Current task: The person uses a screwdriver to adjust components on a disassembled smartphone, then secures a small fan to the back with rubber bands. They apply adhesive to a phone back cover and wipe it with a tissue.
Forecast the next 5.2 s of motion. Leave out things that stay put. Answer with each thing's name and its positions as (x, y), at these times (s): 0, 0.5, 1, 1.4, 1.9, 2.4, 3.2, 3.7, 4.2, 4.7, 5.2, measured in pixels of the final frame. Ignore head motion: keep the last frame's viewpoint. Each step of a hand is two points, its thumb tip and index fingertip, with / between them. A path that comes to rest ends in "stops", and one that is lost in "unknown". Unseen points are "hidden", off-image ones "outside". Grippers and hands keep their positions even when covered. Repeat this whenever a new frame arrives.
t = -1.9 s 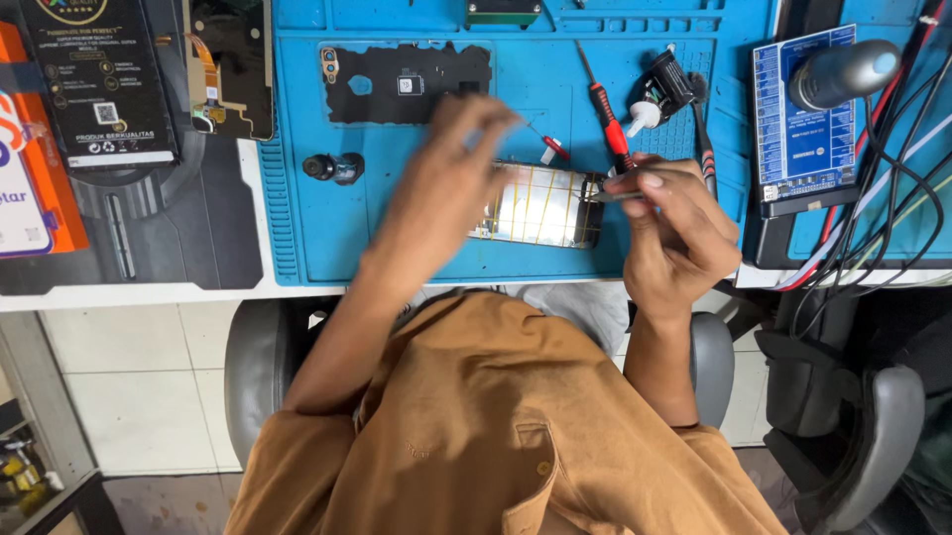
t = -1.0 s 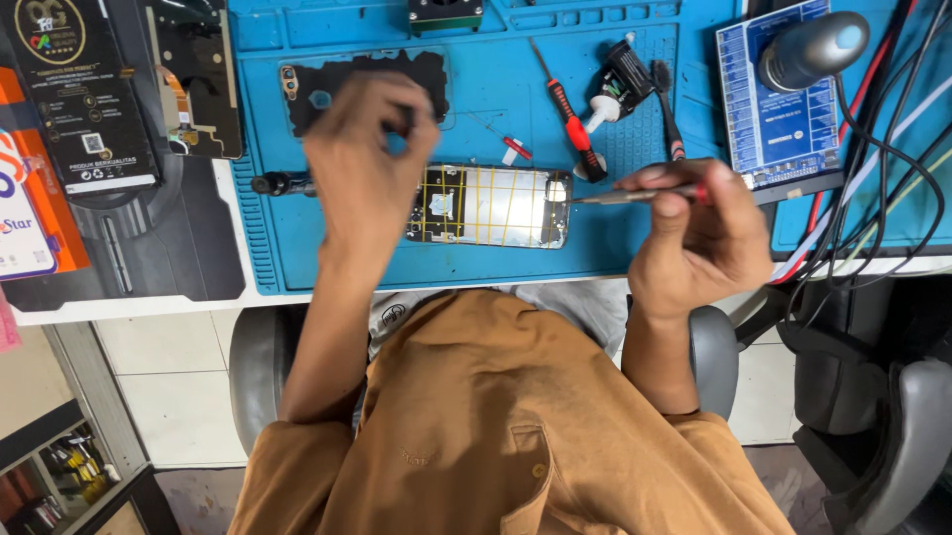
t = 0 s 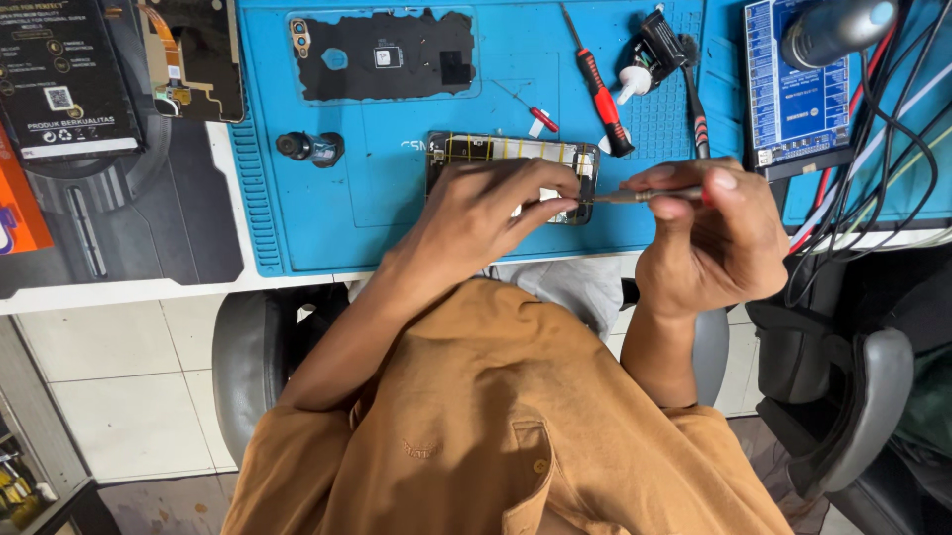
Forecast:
silver precision screwdriver with red cap: (649, 196) (627, 200) (644, 208) (654, 213) (690, 230) (689, 233) (637, 210) stops
left hand: (572, 206)/(564, 186) (583, 207)/(588, 190) (591, 214)/(600, 187) (590, 220)/(605, 179) (597, 217)/(608, 181) (599, 220)/(614, 181) (575, 198)/(597, 168) (578, 199)/(590, 173) stops
right hand: (660, 191)/(714, 169) (628, 184)/(655, 172) (653, 197)/(689, 185) (675, 201)/(718, 194) (710, 240)/(775, 222) (706, 255)/(781, 236) (628, 196)/(673, 181) (626, 195)/(684, 166) stops

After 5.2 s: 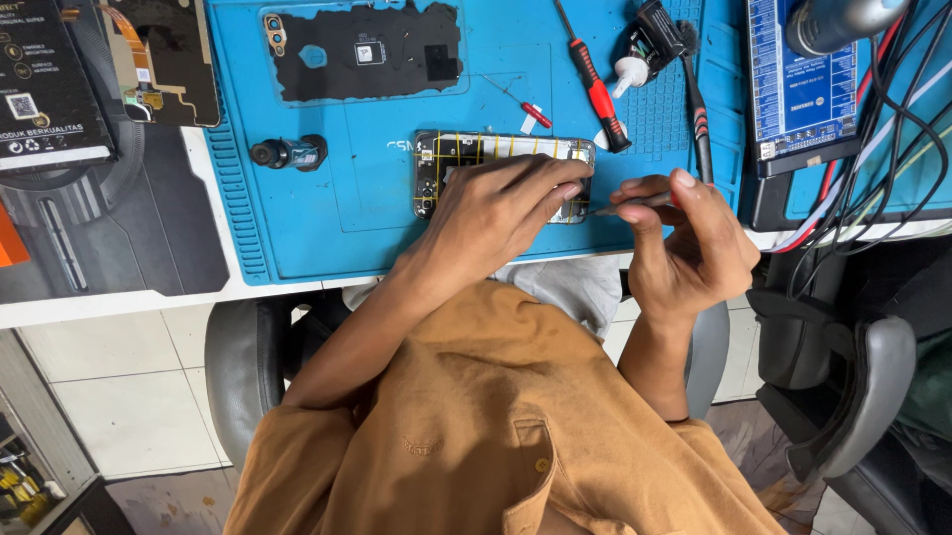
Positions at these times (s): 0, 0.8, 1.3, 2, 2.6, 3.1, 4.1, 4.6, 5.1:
silver precision screwdriver with red cap: (637, 204) (611, 218) (631, 226) (619, 230) (667, 226) (667, 225) (680, 225) (618, 214) (598, 226)
left hand: (576, 193)/(583, 168) (575, 191)/(583, 167) (418, 63)/(414, 36) (412, 59)/(411, 57) (565, 208)/(561, 179) (570, 213)/(565, 192) (585, 220)/(590, 202) (560, 196)/(565, 171) (498, 159)/(488, 123)
right hand: (622, 195)/(679, 166) (595, 221)/(634, 206) (630, 213)/(646, 208) (630, 229)/(639, 230) (705, 252)/(773, 229) (709, 246)/(774, 218) (690, 222)/(766, 209) (621, 201)/(651, 186) (581, 237)/(623, 217)

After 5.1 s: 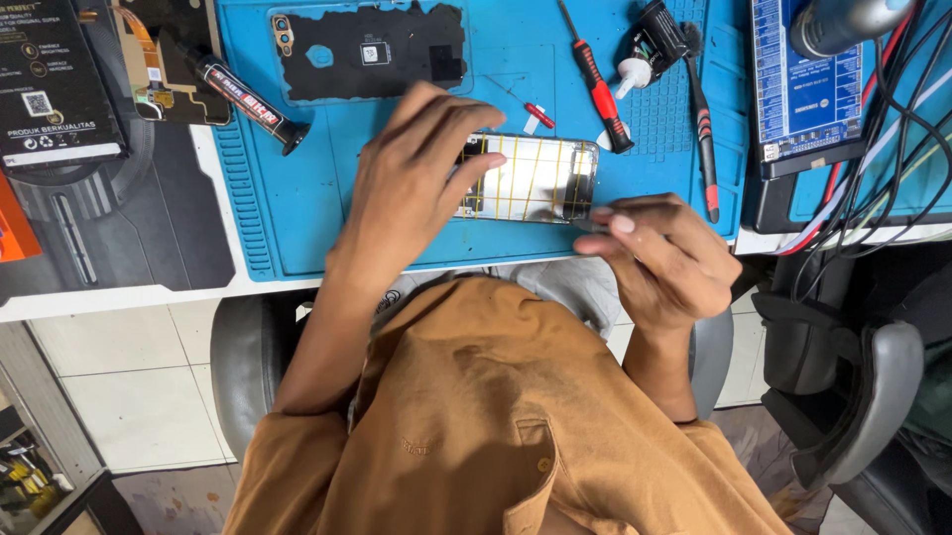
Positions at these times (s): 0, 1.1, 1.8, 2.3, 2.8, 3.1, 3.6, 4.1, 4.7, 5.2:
silver precision screwdriver with red cap: (598, 224) (605, 226) (598, 231) (606, 228) (708, 223) (731, 232) (730, 236) (727, 230) (670, 187) (654, 185)
left hand: (500, 157)/(490, 122) (404, 29)/(401, 34) (400, 30)/(398, 20) (415, 32)/(409, 30) (570, 196)/(550, 170) (594, 198)/(570, 139) (590, 192)/(571, 139) (596, 195)/(570, 151) (582, 208)/(589, 157) (581, 227)/(584, 170)
right hand: (581, 235)/(622, 216) (592, 243)/(629, 225) (579, 239)/(609, 226) (601, 226)/(613, 223) (744, 243)/(825, 218) (775, 258)/(879, 240) (773, 260)/(878, 241) (754, 256)/(866, 238) (673, 186)/(747, 151) (658, 187)/(723, 151)

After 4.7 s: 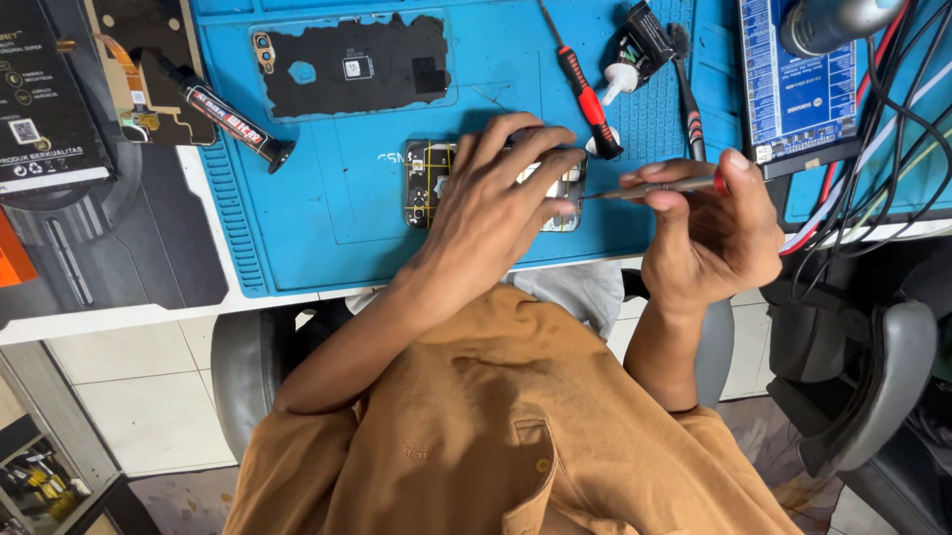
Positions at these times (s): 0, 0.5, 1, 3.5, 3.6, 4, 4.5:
opened smartphone with yellow rubber bands: (495, 184) (495, 186) (497, 187) (454, 168) (454, 168) (449, 186) (445, 193)
silver precision screwdriver with red cap: (657, 187) (642, 185) (636, 193) (570, 192) (579, 188) (544, 198) (544, 196)
left hand: (570, 210)/(576, 157) (571, 229)/(571, 171) (574, 229)/(571, 171) unknown
right hand: (662, 186)/(735, 150) (647, 186)/(710, 149) (639, 192)/(695, 159) (568, 198)/(597, 186) (576, 190)/(609, 172) (540, 203)/(561, 189) (553, 172)/(561, 170)

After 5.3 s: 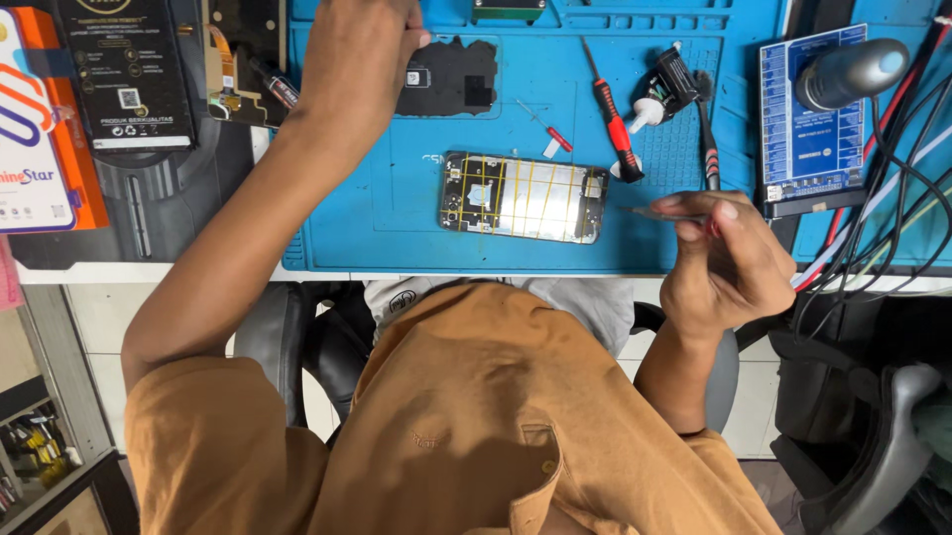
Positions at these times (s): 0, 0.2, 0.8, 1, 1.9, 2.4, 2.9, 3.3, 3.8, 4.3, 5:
opened smartphone with yellow rubber bands: (522, 198) (522, 198) (522, 198) (522, 198) (522, 198) (522, 198) (522, 198) (504, 195) (485, 202) (489, 202) (496, 191)
silver precision screwdriver with red cap: (672, 214) (677, 212) (679, 210) (681, 211) (686, 250) (683, 255) (649, 220) (557, 178) (479, 149) (509, 162) (488, 213)
left hand: (422, 36)/(412, 33) (416, 38)/(409, 26) (394, 54)/(404, 22) (425, 62)/(430, 50) (554, 221)/(547, 193) (558, 231)/(553, 202) (577, 224)/(590, 188) (465, 231)/(451, 127) (464, 257)/(441, 136) (460, 259)/(441, 135) (464, 248)/(441, 125)
right hand: (682, 212)/(718, 195) (683, 213)/(724, 192) (689, 207)/(737, 181) (692, 210)/(746, 185) (728, 269)/(822, 257) (725, 277)/(832, 259) (634, 224)/(715, 195) (553, 177)/(597, 134) (472, 154)/(486, 107) (508, 163)/(541, 116) (489, 214)/(509, 178)

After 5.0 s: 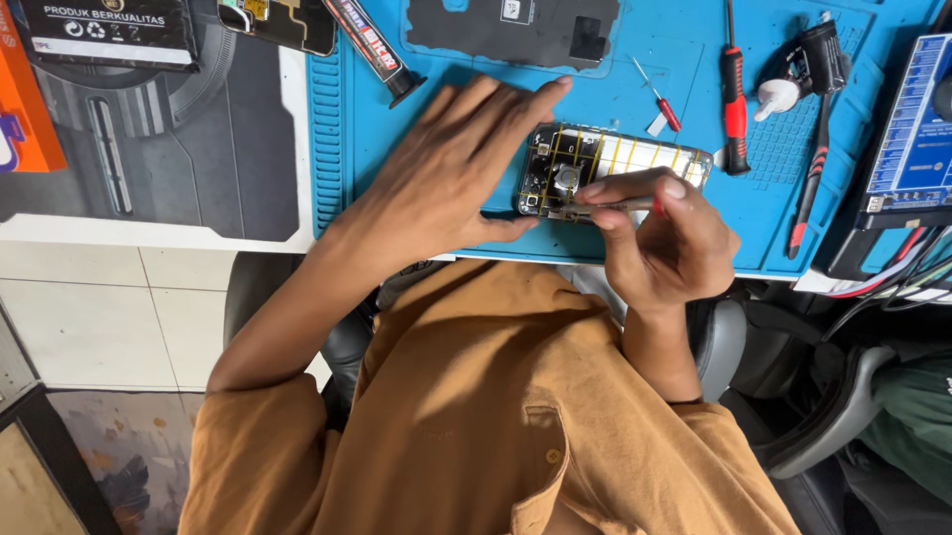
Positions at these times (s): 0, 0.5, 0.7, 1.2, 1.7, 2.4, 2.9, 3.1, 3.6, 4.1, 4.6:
opened smartphone with yellow rubber bands: (613, 175) (610, 171) (614, 172) (616, 175) (620, 175) (636, 201) (708, 252) (541, 132) (392, 102) (350, 70) (370, 78)
silver precision screwdriver with red cap: (610, 207) (586, 215) (571, 237) (559, 242) (565, 249) (859, 104) (729, 134) (730, 137) (755, 99) outside outside
red and black screwdriver: (733, 101) (733, 101) (733, 101) (733, 101) (733, 101) (733, 101) (748, 81) (763, 88) (782, 118) stops
left hand: (532, 227)/(558, 76) (531, 231)/(556, 82) (528, 233)/(556, 84) (528, 231)/(559, 81) (529, 236)/(560, 83) (552, 244)/(575, 80) (671, 327)/(677, 97) (381, 13)/outside outside outside outside
right hand: (599, 203)/(665, 174) (565, 212)/(622, 190) (569, 255)/(577, 246) (525, 270)/(553, 253) (547, 283)/(564, 266) (854, 120)/(936, 63) (708, 143)/(728, 103) (707, 149)/(729, 106) (753, 81)/(827, 22) outside outside

